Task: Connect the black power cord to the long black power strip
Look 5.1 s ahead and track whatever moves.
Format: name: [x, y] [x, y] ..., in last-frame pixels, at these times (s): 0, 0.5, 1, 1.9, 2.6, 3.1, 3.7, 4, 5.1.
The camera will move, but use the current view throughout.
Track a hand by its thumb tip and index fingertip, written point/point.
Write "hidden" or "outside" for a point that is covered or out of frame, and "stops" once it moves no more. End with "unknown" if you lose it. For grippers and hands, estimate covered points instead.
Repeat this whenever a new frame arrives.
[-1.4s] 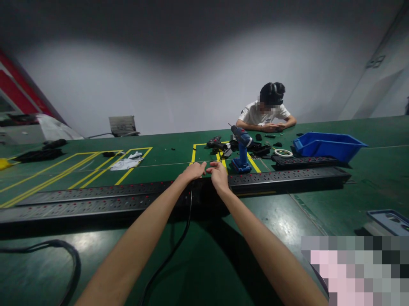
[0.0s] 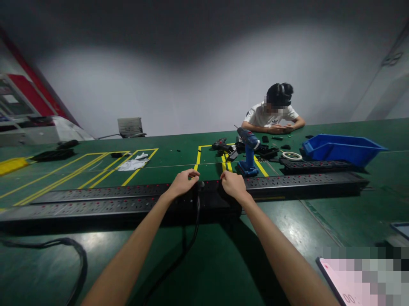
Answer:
left hand: [200, 177]/[201, 176] [196, 184]/[198, 181] [195, 184]/[198, 182] [194, 184]/[198, 182] [194, 184]/[198, 182] [191, 184]/[198, 181] stops
right hand: [226, 178]/[222, 179] [225, 177]/[222, 180] [224, 177]/[222, 179] [224, 177]/[222, 179] [224, 177]/[222, 180] [206, 186]/[198, 181] [202, 191]/[197, 183] [201, 194]/[196, 182] [200, 183]/[195, 180]

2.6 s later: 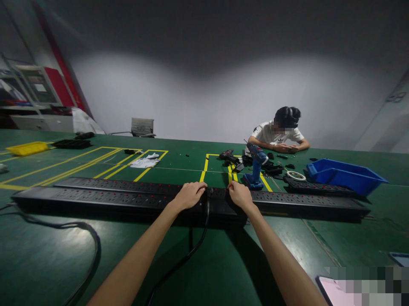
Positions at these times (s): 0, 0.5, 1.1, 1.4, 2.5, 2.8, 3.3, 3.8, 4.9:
right hand: [232, 186]/[229, 188] [216, 192]/[209, 186] [212, 196]/[208, 188] [210, 198]/[207, 187] [211, 188]/[206, 185] [208, 189]/[206, 187] [209, 198]/[205, 186] stops

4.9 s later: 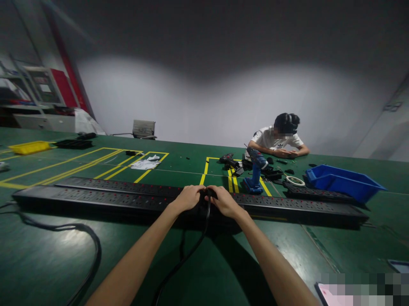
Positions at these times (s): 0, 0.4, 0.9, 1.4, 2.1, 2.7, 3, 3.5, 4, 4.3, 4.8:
black power cord with plug: [206, 230] [206, 230] [205, 232] [211, 227] [231, 237] [242, 248] [235, 253] stops
right hand: [208, 198]/[206, 189] [210, 191]/[206, 189] [211, 201]/[206, 189] [211, 196]/[210, 184] [235, 193]/[222, 184] [250, 221]/[246, 222] [253, 201]/[250, 202] [254, 188]/[257, 195] [271, 188]/[270, 193] [269, 194]/[271, 198] [268, 193]/[270, 198]

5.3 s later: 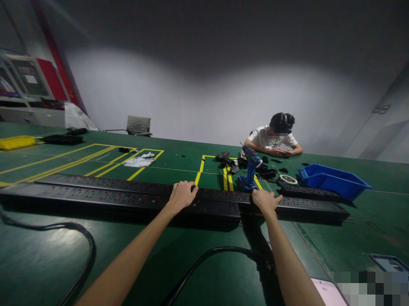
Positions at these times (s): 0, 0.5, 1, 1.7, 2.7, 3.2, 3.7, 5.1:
black power cord with plug: [225, 249] [225, 249] [225, 249] [203, 256] [206, 246] [164, 252] [165, 245] [180, 225]
left hand: [199, 187]/[195, 187] [195, 186]/[192, 188] [194, 186]/[193, 187] [193, 186]/[192, 187] [199, 201]/[196, 205] [191, 241]/[198, 222] [181, 229]/[191, 220] [202, 191]/[200, 184]
right hand: [257, 191]/[259, 196] [253, 191]/[254, 195] [251, 187]/[251, 191] [220, 258]/[217, 252] [172, 288]/[181, 279] [151, 288]/[150, 273] [144, 301]/[141, 288] [239, 200]/[236, 192]

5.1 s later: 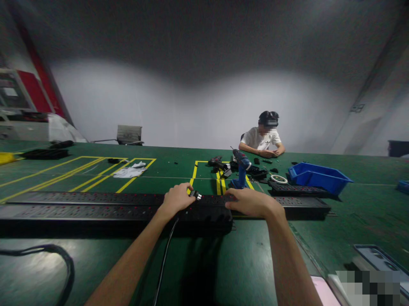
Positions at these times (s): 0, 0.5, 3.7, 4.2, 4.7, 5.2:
black power cord with plug: [171, 235] [203, 221] hidden hidden [193, 231] [191, 234]
left hand: [193, 198]/[192, 190] [206, 189]/[209, 180] unknown
right hand: [228, 204]/[226, 196] [207, 188]/[203, 179] unknown

